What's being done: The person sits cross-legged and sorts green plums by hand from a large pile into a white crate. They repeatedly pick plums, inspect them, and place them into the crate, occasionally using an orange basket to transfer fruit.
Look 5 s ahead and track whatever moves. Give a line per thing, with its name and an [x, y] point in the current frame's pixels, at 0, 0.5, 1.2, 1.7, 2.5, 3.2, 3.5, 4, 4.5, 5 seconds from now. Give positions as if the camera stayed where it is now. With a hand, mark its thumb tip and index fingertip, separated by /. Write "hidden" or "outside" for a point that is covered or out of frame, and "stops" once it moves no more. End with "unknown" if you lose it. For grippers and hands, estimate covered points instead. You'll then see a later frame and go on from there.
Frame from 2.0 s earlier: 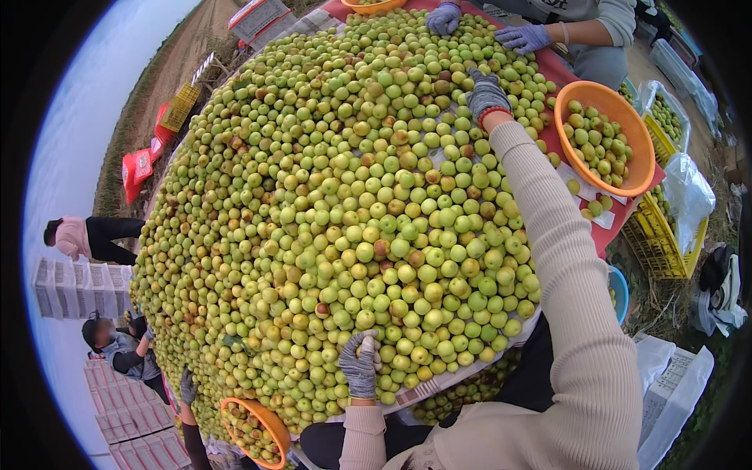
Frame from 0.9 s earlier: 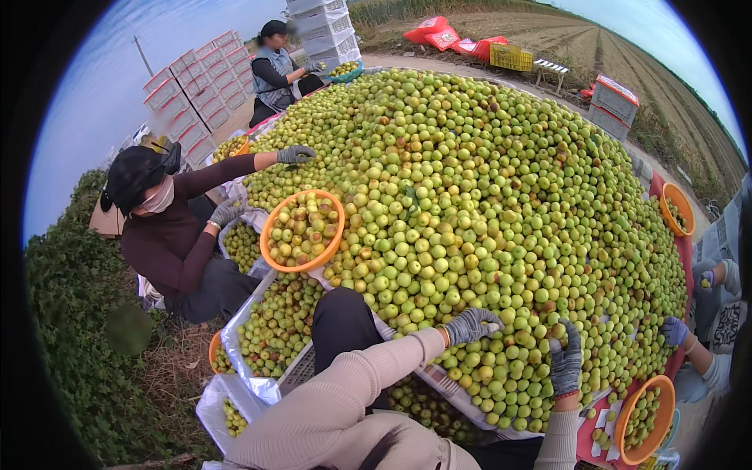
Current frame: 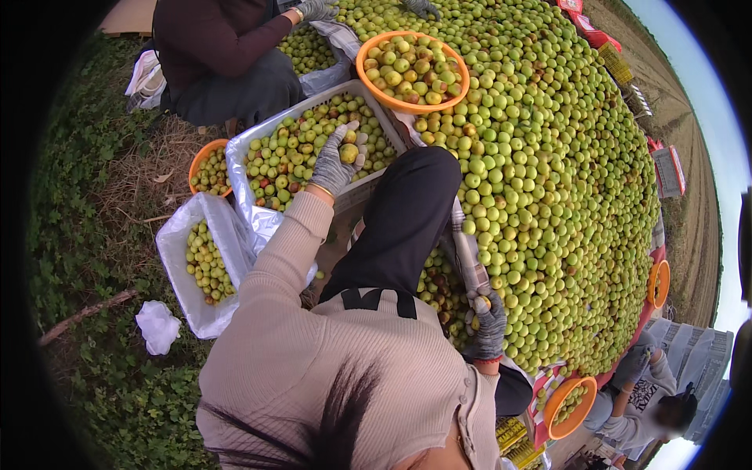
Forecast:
small handful of yellowish plums: [482, 309] [490, 361] hidden hidden hidden hidden hidden hidden hidden hidden
left hand: [344, 129]/[357, 129] [361, 125]/[366, 109] [443, 222]/[448, 225] [426, 302]/[438, 297] [389, 264]/[400, 263] [422, 214]/[443, 215] [425, 210]/[446, 211] [441, 222]/[456, 220] [436, 215]/[458, 221] [433, 212]/[455, 218]
right hand: [482, 300]/[481, 291] [515, 350]/[501, 348] [436, 317]/[443, 316] [416, 306]/[430, 302] [454, 322]/[463, 320] [449, 295]/[463, 286] [448, 283]/[465, 280] [423, 288]/[430, 277] [417, 282]/[430, 274] [434, 267]/[444, 256]

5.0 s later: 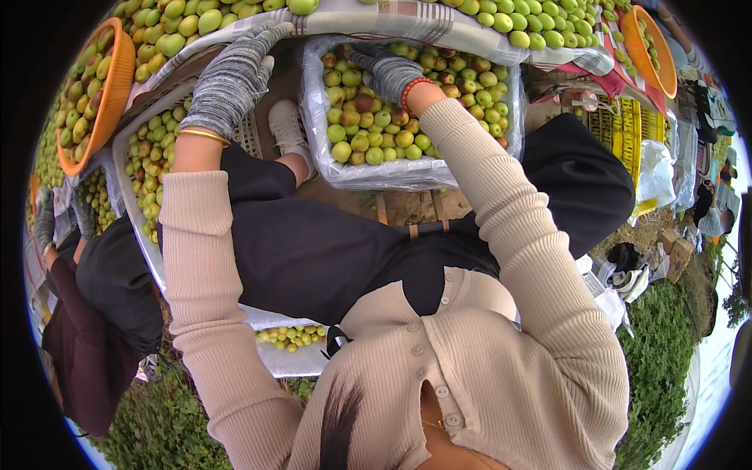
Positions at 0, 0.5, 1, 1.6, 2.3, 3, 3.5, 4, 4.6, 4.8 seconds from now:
left hand: [263, 59]/[286, 25] [261, 54]/[285, 24] [261, 55]/[284, 28] [260, 58]/[282, 30] [271, 60]/[289, 34] [279, 57]/[293, 35] [287, 49]/[299, 31] [267, 64]/[292, 34] [262, 73]/[292, 43] [262, 74]/[290, 43]
right hand: [367, 72]/[359, 53] [439, 60]/[447, 43] [427, 104]/[414, 84] [401, 93]/[395, 77] [406, 113]/[398, 93] [343, 67]/[343, 54] [362, 93]/[358, 74] [390, 157]/[373, 142] [445, 95]/[448, 74] [440, 96]/[440, 79]

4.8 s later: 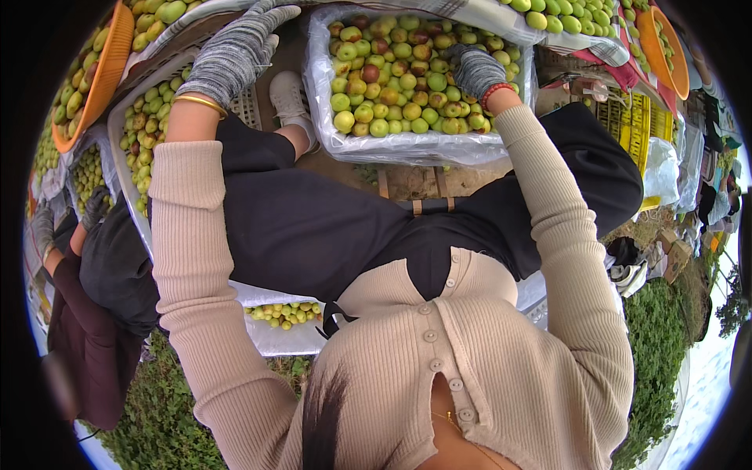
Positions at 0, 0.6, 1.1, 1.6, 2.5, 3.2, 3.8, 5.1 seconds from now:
left hand: [266, 38]/[297, 8] [290, 17]/[299, 5] [290, 17]/[301, 9] [274, 30]/[302, 5] [295, 20]/[306, 10] [295, 14]/[303, 5] [299, 20]/[313, 5] [265, 40]/[296, 15]
right hand: [450, 72]/[450, 55] [412, 78]/[425, 59] [369, 112]/[366, 89] [366, 122]/[371, 101] [361, 113]/[368, 104] [364, 116]/[362, 96] [358, 116]/[360, 90] [450, 57]/[429, 54]

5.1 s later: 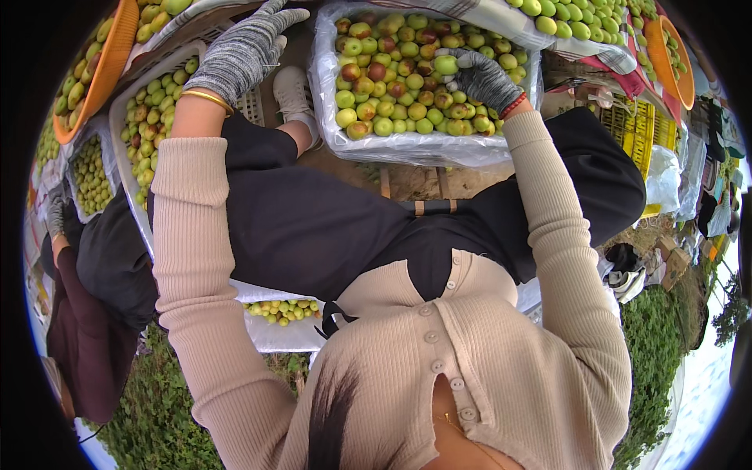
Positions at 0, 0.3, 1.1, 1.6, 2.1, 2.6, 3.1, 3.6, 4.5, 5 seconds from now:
green plum: [445, 65] [460, 59] hidden hidden hidden hidden hidden hidden hidden hidden
left hand: [271, 35]/[304, 10] [272, 48]/[295, 23] [272, 33]/[302, 5] [281, 45]/[304, 22] [284, 42]/[304, 17] [279, 50]/[305, 27] [274, 39]/[305, 11] [278, 38]/[311, 10] unknown
right hand: [457, 58]/[436, 55] [450, 61]/[454, 54] [443, 42]/[437, 23] [399, 125]/[397, 107] [422, 38]/[431, 25] [388, 117]/[397, 98] [456, 113]/[453, 100] [421, 125]/[426, 101] [521, 60]/[522, 60] [467, 69]/[478, 51]

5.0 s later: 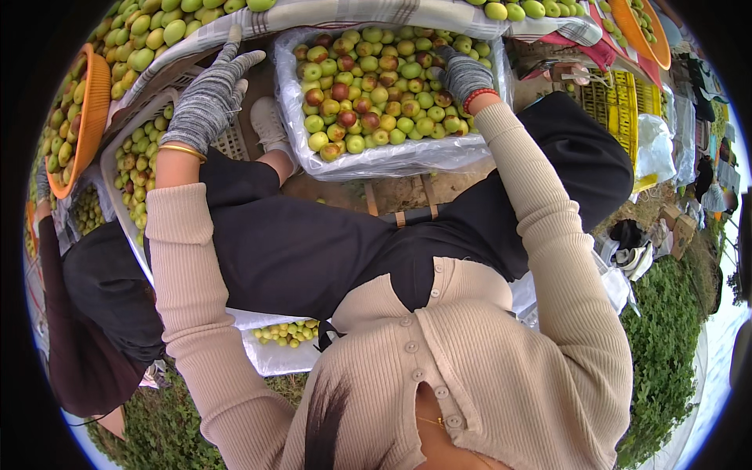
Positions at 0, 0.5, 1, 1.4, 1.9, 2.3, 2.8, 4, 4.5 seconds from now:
right hand: [432, 72]/[441, 52] [481, 135]/[469, 118] [471, 89]/[473, 75] [473, 121]/[466, 112] [407, 64]/[410, 48] [411, 54]/[414, 42] [473, 126]/[471, 117] [469, 109]/[464, 95] [467, 123]/[455, 107]

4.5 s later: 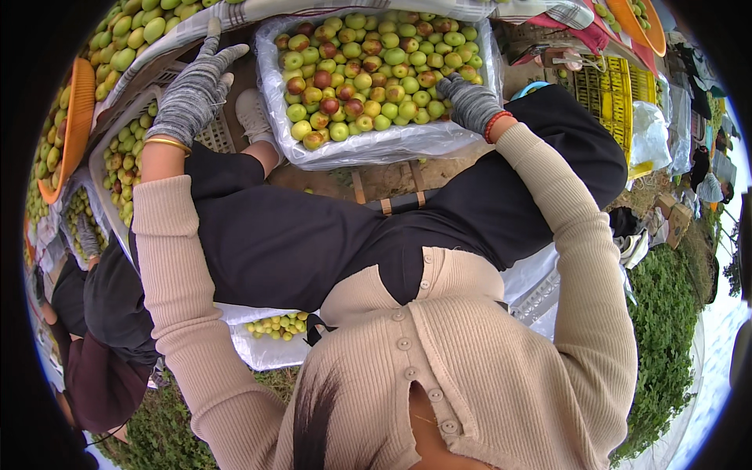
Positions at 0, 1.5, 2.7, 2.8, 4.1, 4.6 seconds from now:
left hand: [224, 74]/[244, 42] [214, 88]/[234, 58] [222, 81]/[245, 50] [228, 81]/[241, 51] [223, 78]/[239, 45] [231, 79]/[246, 56]
right hand: [455, 108]/[442, 92] [415, 119]/[408, 97] [389, 120]/[370, 111] [380, 125]/[360, 117] [367, 102]/[363, 80] [366, 54]/[366, 32]

